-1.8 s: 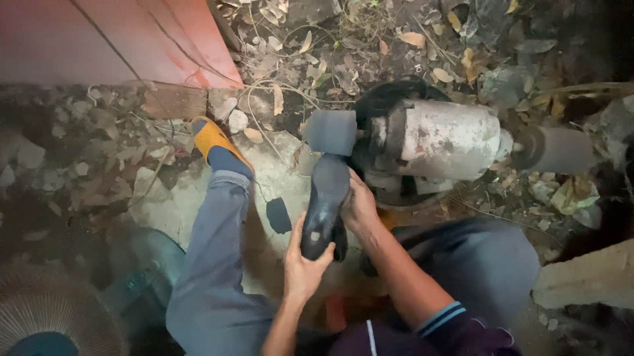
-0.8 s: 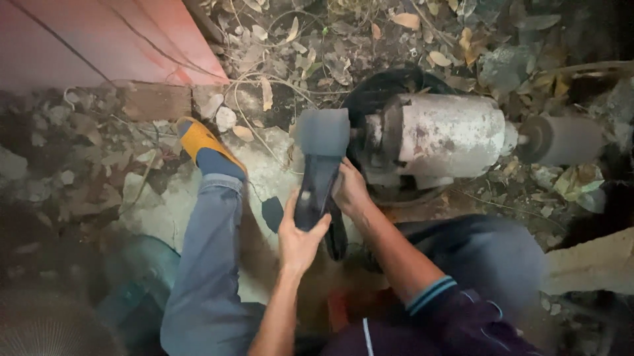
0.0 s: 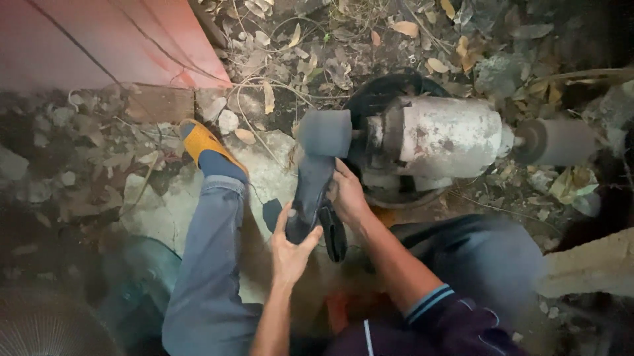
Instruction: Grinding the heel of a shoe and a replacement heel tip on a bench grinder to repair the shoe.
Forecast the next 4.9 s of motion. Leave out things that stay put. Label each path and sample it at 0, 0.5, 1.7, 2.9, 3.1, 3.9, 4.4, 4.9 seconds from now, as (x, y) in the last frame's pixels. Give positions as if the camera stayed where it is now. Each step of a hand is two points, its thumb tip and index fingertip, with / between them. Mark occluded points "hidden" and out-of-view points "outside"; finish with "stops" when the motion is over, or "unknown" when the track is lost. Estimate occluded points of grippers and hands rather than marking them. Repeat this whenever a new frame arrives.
black high-heeled shoe: (311, 193) (313, 184) (312, 196) (288, 239) (281, 265) (316, 201) (316, 202) (320, 181)
left hand: (322, 227)/(293, 204) (326, 208)/(299, 183) (329, 232)/(296, 208) (294, 287)/(267, 253) (285, 312)/(256, 278) (328, 240)/(299, 214) (333, 237)/(307, 214) (334, 203)/(308, 183)
right hand: (329, 174)/(327, 154) (331, 162)/(335, 151) (331, 177)/(328, 154) (320, 209)/(298, 195) (299, 239)/(288, 217) (339, 166)/(329, 156) (336, 167)/(329, 158) (339, 158)/(333, 149)

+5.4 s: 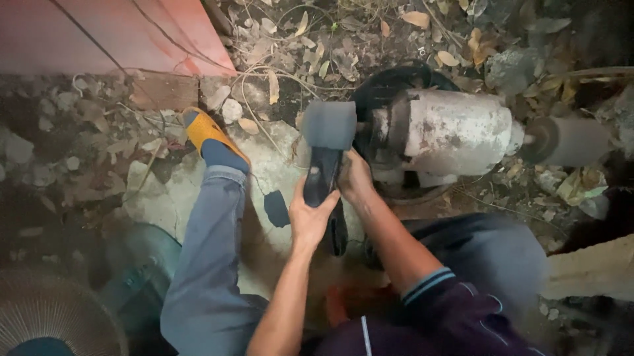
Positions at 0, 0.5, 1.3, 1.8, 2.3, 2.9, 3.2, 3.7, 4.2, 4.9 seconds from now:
black high-heeled shoe: (323, 173) (328, 172) (294, 254) (282, 244) (289, 251) (287, 265) (286, 273) stops
black high-heeled shoe: (337, 228) (337, 228) (337, 228) (337, 228) (337, 228) (337, 228) (337, 228) (337, 228) (333, 236) outside
left hand: (339, 187)/(314, 175) (342, 193)/(317, 173) (293, 312)/(264, 283) (290, 283)/(260, 261) (294, 252)/(281, 252) (305, 251)/(298, 231) (297, 271)/(287, 257) (302, 267)/(292, 252) (305, 274)/(290, 249) (338, 320)/(318, 297)
right hand: (340, 144)/(335, 137) (345, 144)/(340, 136) (301, 223)/(295, 214) (342, 208)/(342, 206) (324, 247)/(346, 227) (351, 248)/(348, 241) (342, 260)/(334, 241) (345, 243)/(337, 230) (333, 249)/(333, 234) outside/(265, 355)

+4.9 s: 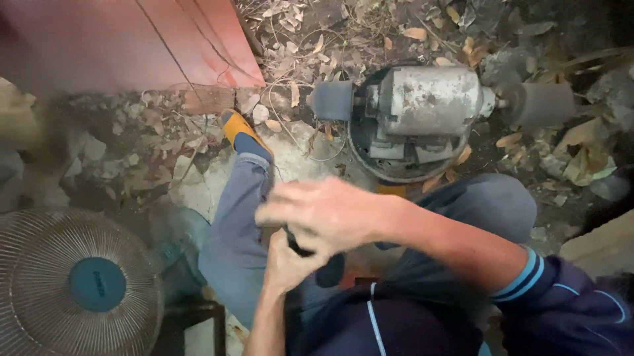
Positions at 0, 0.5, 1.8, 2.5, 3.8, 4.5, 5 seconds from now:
black high-heeled shoe: (317, 253) (294, 211) (287, 147) (286, 154) (296, 161) stops
left hand: (327, 243)/(312, 223) (303, 210)/(286, 204) (296, 101)/(290, 120) (294, 103)/(279, 124) (293, 131)/(286, 139) (293, 128)/(265, 114) (292, 116)/(282, 128)
right hand: (298, 228)/(260, 217) (320, 168)/(310, 162) (323, 128)/(322, 130) (322, 127)/(321, 130) (321, 130)/(321, 134) (317, 131)/(316, 132) (321, 124)/(321, 131)

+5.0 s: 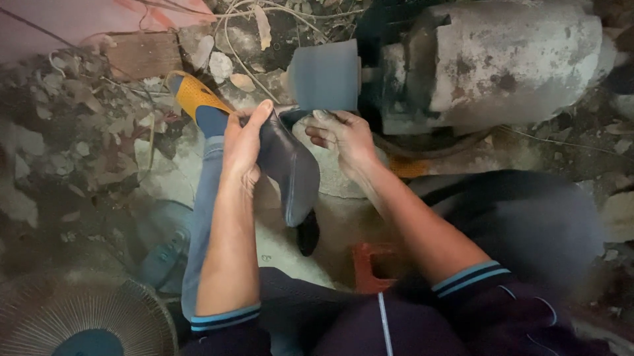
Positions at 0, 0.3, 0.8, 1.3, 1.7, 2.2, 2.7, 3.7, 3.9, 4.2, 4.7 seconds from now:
black high-heeled shoe: (289, 163) (292, 166) (293, 155) (278, 132) (282, 134) (297, 151) (291, 136) (280, 126) (280, 121) (275, 130) (240, 234)
left hand: (268, 103)/(258, 115) (270, 105)/(258, 112) (274, 121)/(255, 123) (283, 144)/(255, 127) (297, 148)/(276, 114) (289, 130)/(280, 107) (289, 132)/(279, 102) (285, 139)/(265, 114) (288, 134)/(267, 107) (287, 144)/(261, 120) (256, 279)/(216, 272)
right hand: (314, 111)/(316, 114) (312, 112)/(315, 116) (313, 118)/(313, 118) (313, 122)/(312, 116) (314, 125)/(314, 116) (315, 116)/(315, 116) (315, 116)/(317, 118) (312, 125)/(310, 121) (314, 117)/(312, 117) (306, 126)/(303, 122) (234, 284)/(229, 267)

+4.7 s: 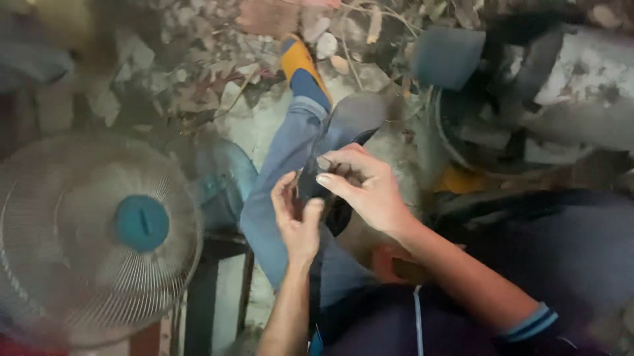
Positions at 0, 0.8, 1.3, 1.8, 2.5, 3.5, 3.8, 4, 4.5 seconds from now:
black high-heeled shoe: (335, 146) (176, 309) (228, 301) (341, 85) (382, 41) (385, 40) (383, 39) (384, 37) (236, 147)
left hand: (323, 196)/(293, 178) (291, 355)/outside (329, 300)/(299, 266) (360, 140)/(347, 129) (371, 82)/(369, 79) (374, 80)/(374, 74) (371, 78)/(370, 75) (372, 77)/(372, 73) (294, 170)/(298, 169)
right hand: (322, 177)/(323, 163) (320, 347)/(301, 314) (341, 297)/(319, 261) (394, 126)/(394, 120) (406, 92)/(407, 93) (406, 94)/(406, 96) (406, 93)/(406, 94) (407, 92)/(406, 91) (353, 144)/(360, 117)

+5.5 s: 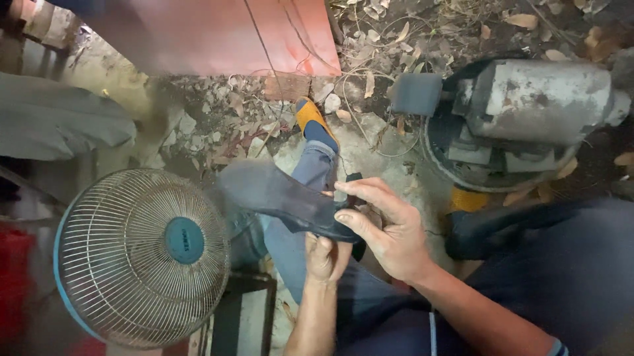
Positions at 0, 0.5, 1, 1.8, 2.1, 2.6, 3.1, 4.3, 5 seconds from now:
black high-heeled shoe: (287, 201) (284, 202) (373, 211) (406, 146) (410, 143) (404, 151) (398, 157) (411, 150) (405, 161)
left hand: (330, 240)/(328, 196) (348, 222)/(337, 206) (354, 258)/(399, 242) (413, 158)/(389, 149) (420, 151)/(393, 142) (411, 167)/(388, 152) (403, 177)/(380, 161) (415, 165)/(396, 148) (407, 183)/(386, 162)
right hand: (341, 212)/(341, 187) (359, 196)/(365, 179) (392, 169)/(352, 180) (435, 113)/(426, 132) (438, 118)/(423, 125) (431, 122)/(416, 125) (424, 131)/(414, 128) (435, 130)/(424, 130) (428, 138)/(417, 136)

